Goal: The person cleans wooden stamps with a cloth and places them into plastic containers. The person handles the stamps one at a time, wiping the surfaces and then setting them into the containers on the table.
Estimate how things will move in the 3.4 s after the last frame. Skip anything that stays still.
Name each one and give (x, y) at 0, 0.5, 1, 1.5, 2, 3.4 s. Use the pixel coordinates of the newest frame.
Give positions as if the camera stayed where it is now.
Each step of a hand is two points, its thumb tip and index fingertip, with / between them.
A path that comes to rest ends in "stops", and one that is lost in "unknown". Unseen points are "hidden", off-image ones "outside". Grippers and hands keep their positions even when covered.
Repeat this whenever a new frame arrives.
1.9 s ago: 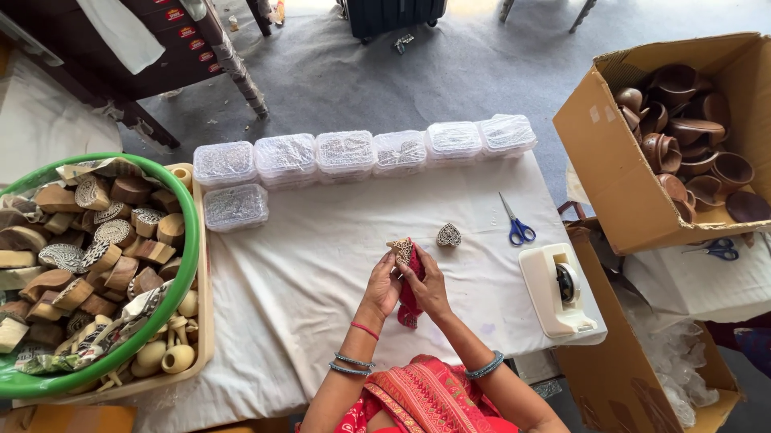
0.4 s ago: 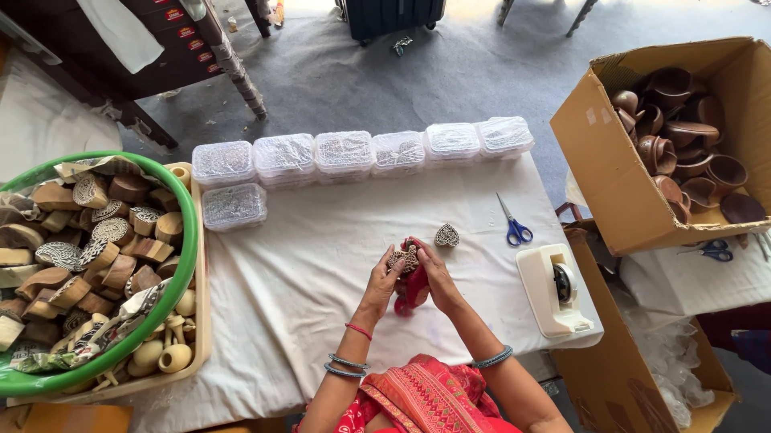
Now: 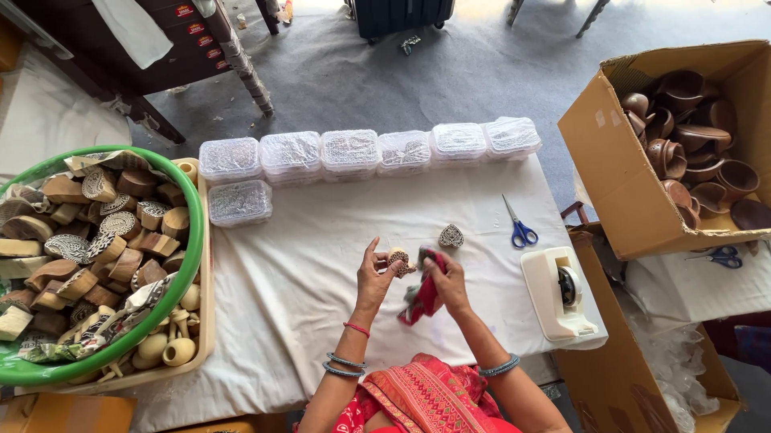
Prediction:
carved wooden stamp: (398, 261) (402, 267) (400, 264) (418, 254) (433, 223) (428, 224)
red and green patterned cloth: (424, 290) (425, 296) (469, 291) stops
left hand: (400, 260)/(379, 238) (406, 277)/(392, 240) (394, 265)/(384, 261) (394, 274)/(388, 270) (383, 293)/(389, 292) (311, 327)/(315, 321)
right hand: (423, 263)/(420, 256) (415, 264)/(407, 260) (418, 280)/(427, 257) (415, 267)/(420, 246) (435, 235)/(436, 214) (476, 272)/(485, 259)

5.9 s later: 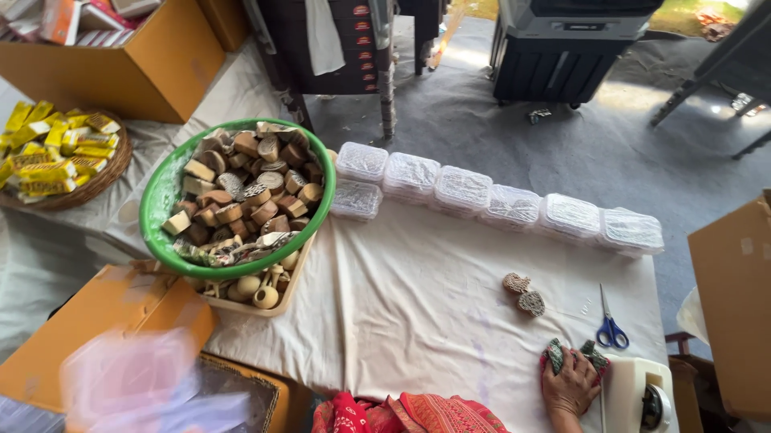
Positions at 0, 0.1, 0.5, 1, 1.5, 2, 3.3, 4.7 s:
red and green patterned cloth: (573, 360) (573, 360) (596, 361) (706, 326) (601, 312) (546, 295) (610, 296) (644, 317)
clear plastic container with hinged lid: hidden (241, 337) (432, 289) (484, 290) (498, 304) (498, 293) (480, 296) (472, 296)
right hand: (547, 359)/(563, 346) (547, 358)/(563, 346) (547, 356)/(570, 347) (558, 316)/(572, 300) (487, 303)/(487, 283) (483, 276)/(477, 268) (507, 299)/(511, 274) (511, 305)/(517, 289)

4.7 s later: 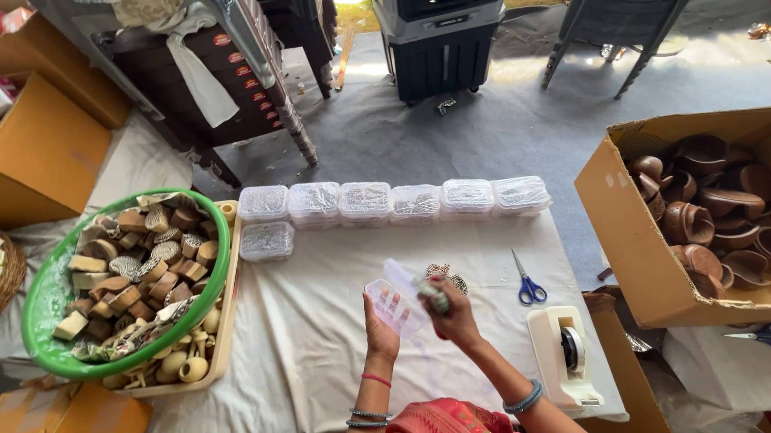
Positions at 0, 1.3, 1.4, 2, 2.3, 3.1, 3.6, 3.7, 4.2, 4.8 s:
red and green patterned cloth: (435, 300) (406, 286) (415, 257) (415, 271) (439, 266) (439, 275) (434, 273) (431, 273) (472, 269) (441, 268)
clear plastic container with hinged lid: (396, 303) (398, 284) (415, 302) (414, 294) (412, 286) (416, 300) (416, 303) (415, 303) (420, 293) (423, 305)
left hand: (363, 297)/(375, 286) (386, 275)/(407, 262) (401, 278)/(410, 260) (430, 303)/(416, 267) (413, 294)/(403, 260) (426, 310)/(420, 289) (424, 313)/(415, 291) (424, 314)/(415, 290) (411, 305)/(400, 284) (413, 300)/(418, 301)
right hand: (423, 303)/(425, 285) (401, 294)/(397, 270) (408, 267)/(408, 246) (411, 280)/(403, 264) (433, 262)/(425, 264) (422, 287)/(423, 275) (423, 285)/(423, 270) (422, 282)/(422, 270) (459, 265)/(457, 260) (433, 268)/(432, 263)

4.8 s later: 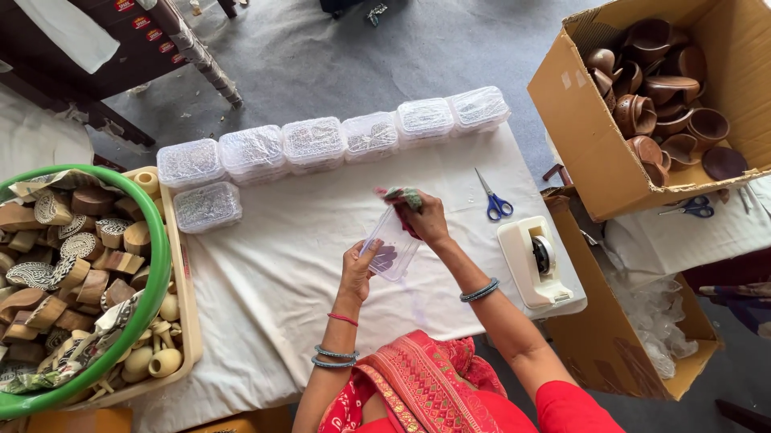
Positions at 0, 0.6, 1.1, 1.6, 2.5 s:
red and green patterned cloth: (404, 203) (416, 204) (420, 209) (430, 191) (421, 209)
clear plastic container with hinged lid: (390, 244) (378, 218) (383, 219) (385, 225) (368, 203)
left hand: (379, 241)/(383, 240) (358, 225)/(369, 222) (366, 226)/(376, 222) (365, 227)/(373, 224) (356, 215)/(361, 213)
right hand: (396, 204)/(393, 199) (409, 202)/(410, 194) (411, 212)/(411, 202) (422, 191)/(422, 181) (412, 207)/(413, 198)

